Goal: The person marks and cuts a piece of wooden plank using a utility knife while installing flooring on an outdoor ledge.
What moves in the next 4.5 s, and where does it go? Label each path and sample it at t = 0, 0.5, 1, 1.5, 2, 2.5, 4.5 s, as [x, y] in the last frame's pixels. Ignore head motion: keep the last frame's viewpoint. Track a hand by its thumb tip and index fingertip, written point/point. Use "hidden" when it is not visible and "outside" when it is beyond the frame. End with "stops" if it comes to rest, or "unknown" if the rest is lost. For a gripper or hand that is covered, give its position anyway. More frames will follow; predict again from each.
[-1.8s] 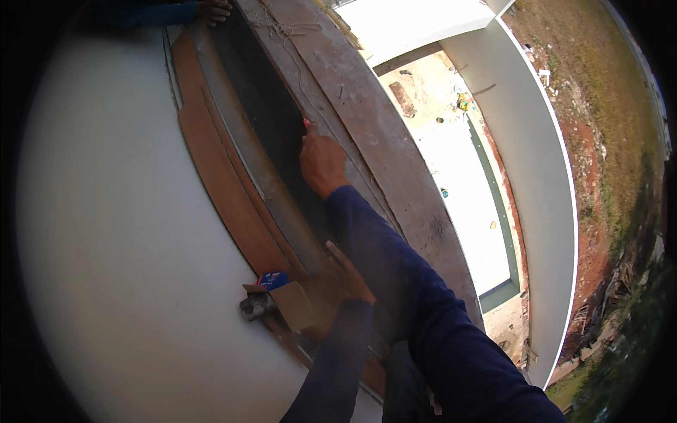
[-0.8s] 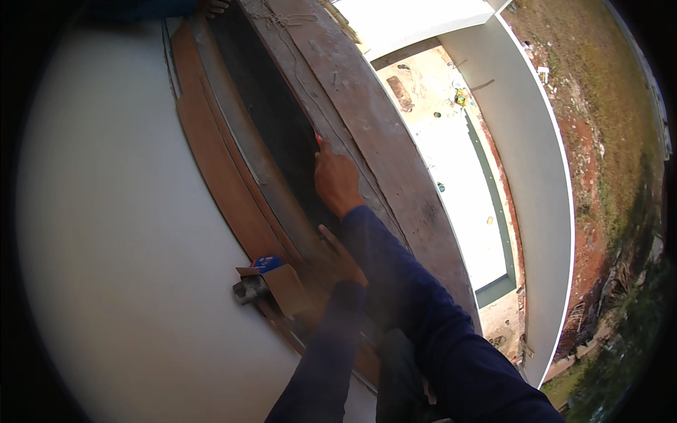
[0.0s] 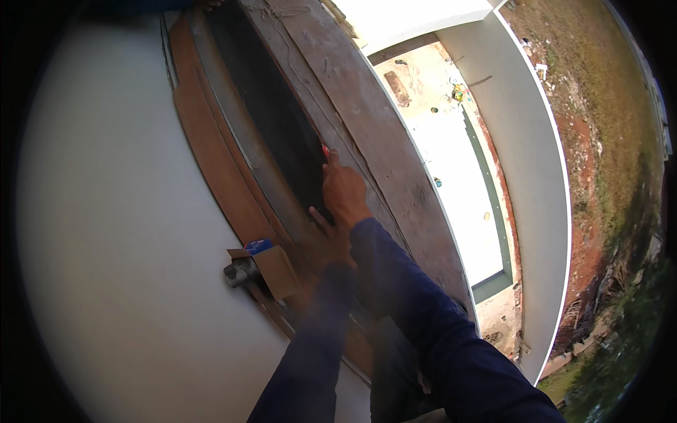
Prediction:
red utility knife: [326, 151] [336, 171] [349, 189] [361, 212] [372, 234] [384, 257] [404, 298]
left hand: [358, 232]/[330, 205] [348, 214]/[325, 198] [353, 215]/[338, 189] [354, 219]/[336, 185] [363, 241]/[333, 184] [361, 244]/[331, 181] unknown
right hand: [326, 167]/[334, 153] [334, 187]/[344, 171] [347, 205]/[355, 189] [361, 230]/[368, 213] [373, 251]/[379, 234] [383, 273]/[391, 255] [402, 311]/[411, 297]

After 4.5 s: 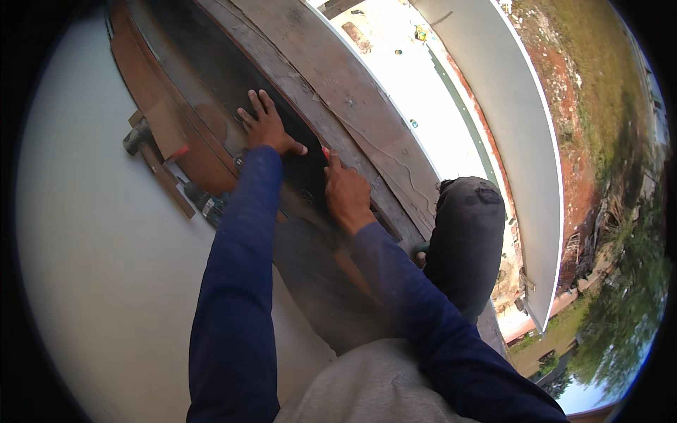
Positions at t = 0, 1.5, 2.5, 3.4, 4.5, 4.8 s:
red utility knife: [326, 153] [356, 184] [362, 190] [379, 215] [398, 238] [403, 246]
right hand: [327, 171]/[336, 154] [357, 200]/[364, 185] [363, 206]/[368, 192] [381, 229]/[386, 215] [399, 256]/[405, 239] [406, 260]/[409, 247]

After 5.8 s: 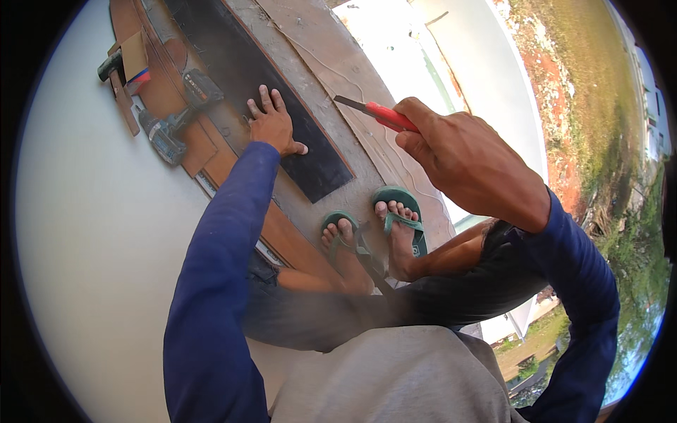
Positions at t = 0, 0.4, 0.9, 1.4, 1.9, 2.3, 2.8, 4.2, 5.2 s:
red utility knife: [389, 116] [393, 160] [372, 181] [357, 164] [355, 157] [353, 158] [366, 155] [320, 103] [314, 102]
long black flooring plank: [206, 30] [206, 30] [206, 30] [204, 43] [207, 29] [191, 37] [188, 39] [208, 64] [208, 64]
left hand: [303, 149]/[273, 91] [321, 195]/[345, 147] [316, 195]/[334, 156] [329, 193]/[335, 160] [340, 196]/[339, 172] [323, 209]/[323, 195] [346, 203]/[333, 188] [353, 158]/[313, 131] [355, 159]/[314, 128]
right hand: [408, 144]/[419, 132] [395, 171]/[400, 169] [375, 194]/[380, 187] [350, 176]/[360, 169] [348, 170]/[355, 161] [345, 172]/[353, 163] [356, 171]/[362, 165] [319, 106]/[317, 96] [318, 105]/[319, 100]

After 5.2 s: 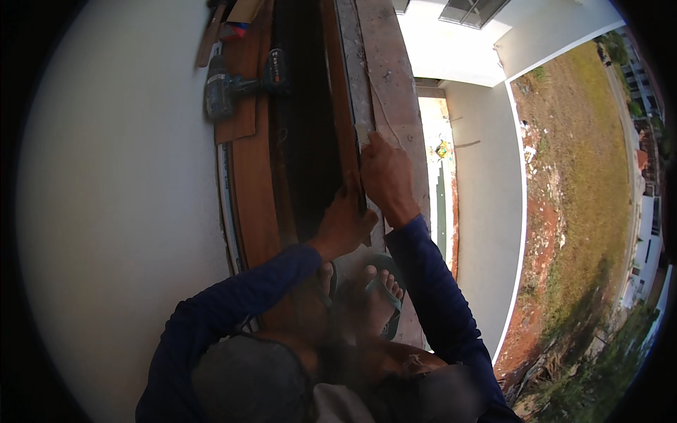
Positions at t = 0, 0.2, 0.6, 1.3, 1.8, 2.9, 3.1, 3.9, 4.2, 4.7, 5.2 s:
red utility knife: [366, 143] [364, 143] [362, 139] [365, 140] [364, 140] [364, 145] [366, 149] [367, 163] [368, 168] [371, 177] [375, 182]
long brown wood-grain plank: [335, 63] [335, 63] [335, 62] [336, 61] [336, 59] [337, 61] [338, 65] [338, 68] [340, 72] [341, 76] [343, 83]
left hand: [370, 214]/[348, 170] [377, 210]/[355, 179] [375, 209]/[358, 183] [378, 210]/[355, 174] [376, 212]/[359, 181] [370, 243]/[352, 193] [374, 240]/[351, 194] [383, 237]/[351, 189] [379, 232]/[350, 189] stops
right hand: [369, 146]/[369, 145] [366, 149]/[367, 150] [365, 146]/[368, 150] [368, 147]/[372, 153] [367, 149]/[369, 153] [369, 156]/[371, 154] [371, 157]/[373, 158] [373, 172]/[374, 174] [375, 178]/[376, 180] [379, 189]/[381, 190] [382, 195]/[384, 194]

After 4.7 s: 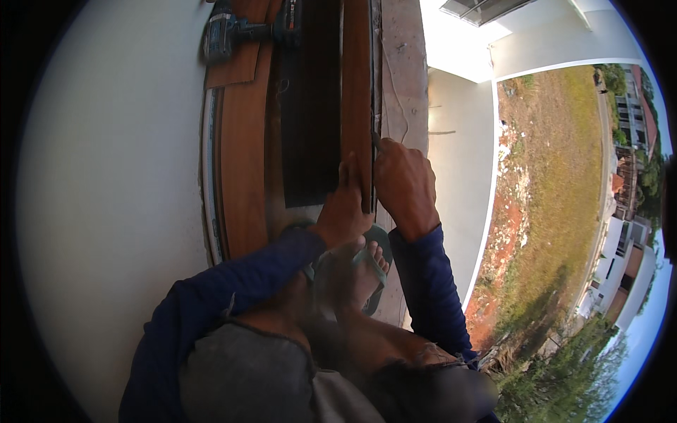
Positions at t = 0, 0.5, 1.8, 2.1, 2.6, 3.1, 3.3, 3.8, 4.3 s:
red utility knife: [378, 143] [382, 149] [378, 176] [378, 182] [377, 194] [377, 205] [376, 207] [374, 223] [415, 180]
long brown wood-grain plank: [358, 38] [358, 45] [357, 64] [357, 69] [356, 76] [357, 82] [356, 84] [356, 85] [357, 75]
right hand: [385, 156]/[385, 158] [388, 163]/[388, 162] [386, 196]/[386, 195] [385, 200]/[385, 199] [384, 210]/[384, 209] [382, 221]/[384, 221] [383, 225]/[384, 224] [380, 241]/[383, 236] [403, 189]/[413, 182]

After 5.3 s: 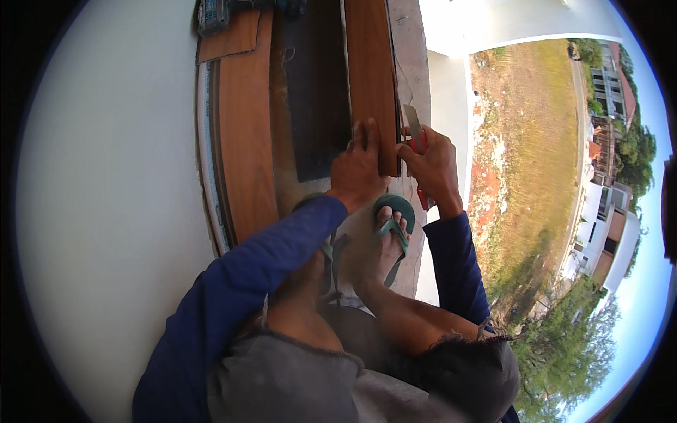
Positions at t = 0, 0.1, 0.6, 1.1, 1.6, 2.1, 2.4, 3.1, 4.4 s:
red utility knife: [418, 143] [423, 145] [461, 135] [426, 137] [426, 124] [415, 120] [417, 120] [405, 62] [400, 68]
long brown wood-grain plank: [368, 34] [370, 33] [366, 20] [367, 6] outside outside outside outside outside
thin plank edge strip: [401, 114] [405, 114] [422, 96] [404, 120] [397, 101] [387, 122] [360, 106] [380, 93] [407, 106]
left hand: [383, 174]/[369, 118] [384, 179]/[370, 120] [383, 177]/[370, 119] [393, 181]/[385, 107] [388, 180]/[392, 136] [383, 158]/[374, 137] [330, 101]/[326, 99] [351, 103]/[352, 111] [409, 134]/[409, 137]
right hand: [402, 147]/[408, 144] [403, 147]/[408, 137] [439, 130]/[438, 131] [404, 139]/[410, 139] [402, 111]/[405, 117] [395, 107]/[396, 109] [396, 106]/[396, 108] [408, 60]/[410, 72] [403, 65]/[402, 74]

